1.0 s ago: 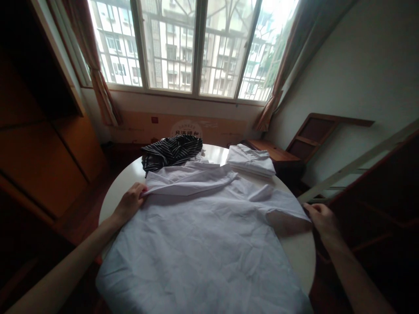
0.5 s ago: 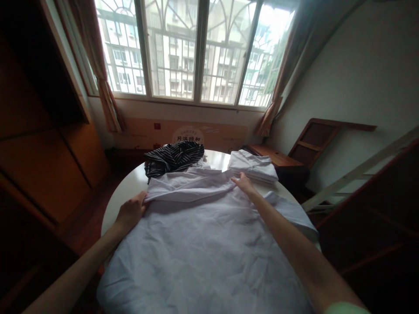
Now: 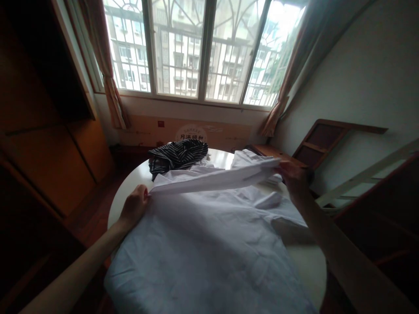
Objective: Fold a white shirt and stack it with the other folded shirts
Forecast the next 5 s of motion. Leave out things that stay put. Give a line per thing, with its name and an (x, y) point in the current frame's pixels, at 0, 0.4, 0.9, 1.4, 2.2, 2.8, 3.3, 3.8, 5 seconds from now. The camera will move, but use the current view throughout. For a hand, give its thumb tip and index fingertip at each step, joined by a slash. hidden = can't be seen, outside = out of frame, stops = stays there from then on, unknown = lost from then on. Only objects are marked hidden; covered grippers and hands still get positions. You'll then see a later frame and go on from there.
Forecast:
white long-sleeved shirt: (204, 234) (210, 240) (212, 244) (211, 243) (208, 244) (210, 244) (210, 243) (210, 245) (209, 242)
left hand: (148, 196)/(148, 196) (153, 204)/(158, 197) (154, 204)/(161, 198) (152, 206)/(158, 203) (152, 207)/(153, 205) (143, 206)/(146, 206) (146, 205)/(146, 204) (146, 207)/(148, 205) (145, 211)/(142, 210)

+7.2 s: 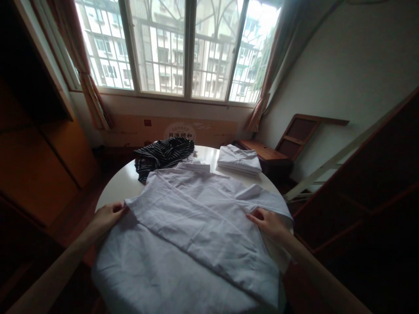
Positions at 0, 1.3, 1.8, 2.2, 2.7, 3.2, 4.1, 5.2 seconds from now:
left hand: (131, 207)/(126, 213) (132, 216)/(127, 207) (133, 210)/(135, 208) (134, 212)/(149, 200) (135, 210)/(145, 197) (148, 193)/(149, 193) (156, 199)/(159, 191) (106, 242)/(135, 239)
right hand: (247, 213)/(255, 220) (254, 218)/(261, 218) (268, 230)/(276, 236) (275, 257)/(273, 253) (270, 272)/(273, 272) (262, 248)/(265, 245) unknown

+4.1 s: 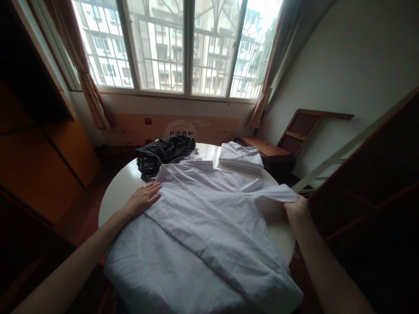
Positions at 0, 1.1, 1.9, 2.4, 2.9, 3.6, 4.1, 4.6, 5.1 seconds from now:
white long-sleeved shirt: hidden (194, 231) (199, 232) (204, 230) (199, 225) (207, 225) (196, 217) (193, 212) (194, 211)
left hand: (159, 196)/(162, 188) (113, 237)/(140, 234) (151, 199)/(150, 192) (146, 228)/(138, 232) (145, 227)/(139, 233) (136, 199)/(133, 204) (146, 154)/(144, 156) (149, 146)/(152, 151) (151, 160)/(153, 158)

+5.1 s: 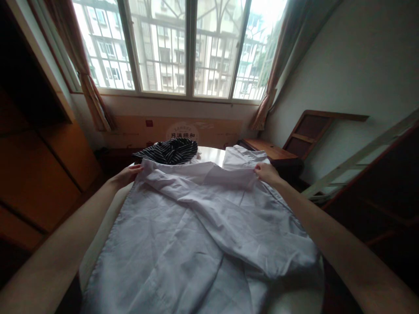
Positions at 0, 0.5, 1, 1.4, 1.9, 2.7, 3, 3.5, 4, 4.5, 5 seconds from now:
white long-sleeved shirt: (195, 232) (195, 231) (195, 230) (192, 239) (194, 244) (196, 244) (194, 243) (196, 242) (198, 257) (197, 245) (197, 241)
right hand: (254, 170)/(254, 172) (253, 171)/(253, 172) (256, 170)/(255, 167) (257, 197)/(258, 200) (295, 253)/(295, 251) (308, 249)/(311, 254) (300, 242)/(303, 247) stops

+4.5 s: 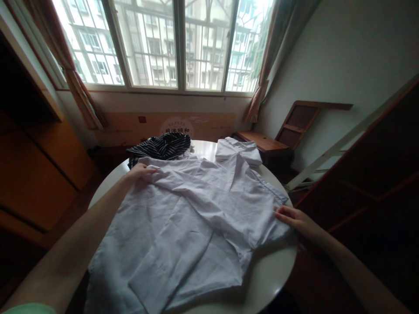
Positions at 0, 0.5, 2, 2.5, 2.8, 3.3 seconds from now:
left hand: (158, 170)/(153, 172) (157, 159)/(153, 162) (206, 226)/(219, 217) (180, 198)/(191, 194) (160, 182)/(170, 178) (152, 179)/(164, 173)
right hand: (275, 214)/(279, 221) (276, 214)/(279, 220) (239, 236)/(246, 235) (250, 267)/(240, 267) (250, 267)/(240, 267) (243, 260)/(243, 264)

